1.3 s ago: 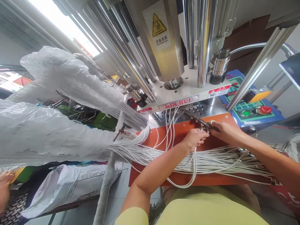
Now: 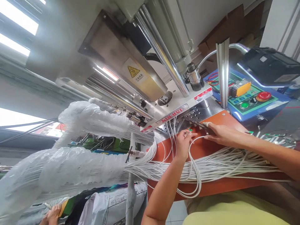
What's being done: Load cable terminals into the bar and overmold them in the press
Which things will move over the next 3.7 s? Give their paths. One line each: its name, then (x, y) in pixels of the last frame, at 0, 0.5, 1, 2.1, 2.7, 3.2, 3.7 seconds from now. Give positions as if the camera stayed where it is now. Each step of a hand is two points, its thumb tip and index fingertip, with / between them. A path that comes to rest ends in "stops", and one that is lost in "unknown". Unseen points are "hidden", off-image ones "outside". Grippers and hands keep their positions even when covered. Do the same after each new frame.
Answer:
left hand: (193, 133)/(191, 133) (194, 131)/(193, 129) (202, 134)/(201, 135) (202, 132)/(202, 133) (192, 129)/(192, 128) (194, 132)/(197, 130) (193, 134)/(192, 126)

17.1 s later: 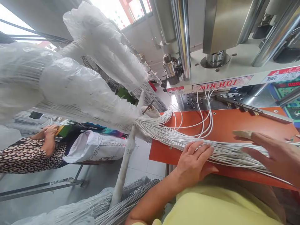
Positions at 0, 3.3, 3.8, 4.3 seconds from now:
small bunch of white cables: hidden (214, 177) (206, 172) (223, 164)
left hand: (214, 169)/(212, 153) (234, 169)/(239, 171) (227, 147)/(231, 153) (246, 139)/(250, 140)
right hand: (237, 149)/(228, 137) (229, 142)/(226, 150) (244, 145)/(245, 143) (260, 163)/(244, 158)

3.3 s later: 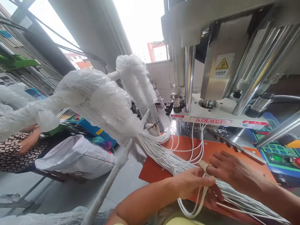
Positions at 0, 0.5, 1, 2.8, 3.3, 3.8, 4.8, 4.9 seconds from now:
long metal terminal bar: (237, 148) (237, 148) (237, 148) (237, 148) (237, 148) (229, 146) (227, 148) (226, 148)
small bunch of white cables: (201, 197) (194, 192) (210, 190) (216, 184) (206, 181) stops
left hand: (214, 183)/(221, 193) (212, 169)/(216, 179) (227, 166)/(232, 169) (237, 162)/(228, 168) (224, 154)/(219, 156) (231, 158)/(231, 158) (222, 149)/(221, 150) (220, 147)/(217, 150)
right hand: (214, 167)/(213, 174) (228, 174)/(230, 174) (240, 192)/(228, 187) (223, 154)/(212, 141) (247, 173)/(240, 169) (238, 156)/(235, 155) (226, 157)/(227, 156) unknown

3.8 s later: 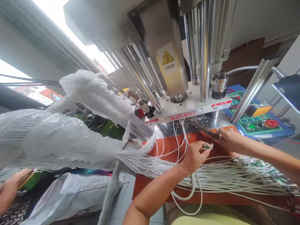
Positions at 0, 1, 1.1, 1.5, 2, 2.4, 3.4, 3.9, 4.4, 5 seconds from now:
long metal terminal bar: (211, 133) (207, 137) stops
small bunch of white cables: (194, 181) (195, 178) (195, 178) (196, 173) (195, 176) stops
left hand: (211, 148)/(212, 148) (202, 141)/(203, 141) (200, 140)/(200, 142) (198, 137)/(197, 139) (199, 140)/(195, 138) (198, 142)/(196, 139) (203, 141)/(204, 143) (203, 142)/(204, 143) (203, 142)/(204, 143) (205, 141)/(202, 139)
right hand: (220, 140)/(218, 139) (208, 147)/(210, 145) unknown

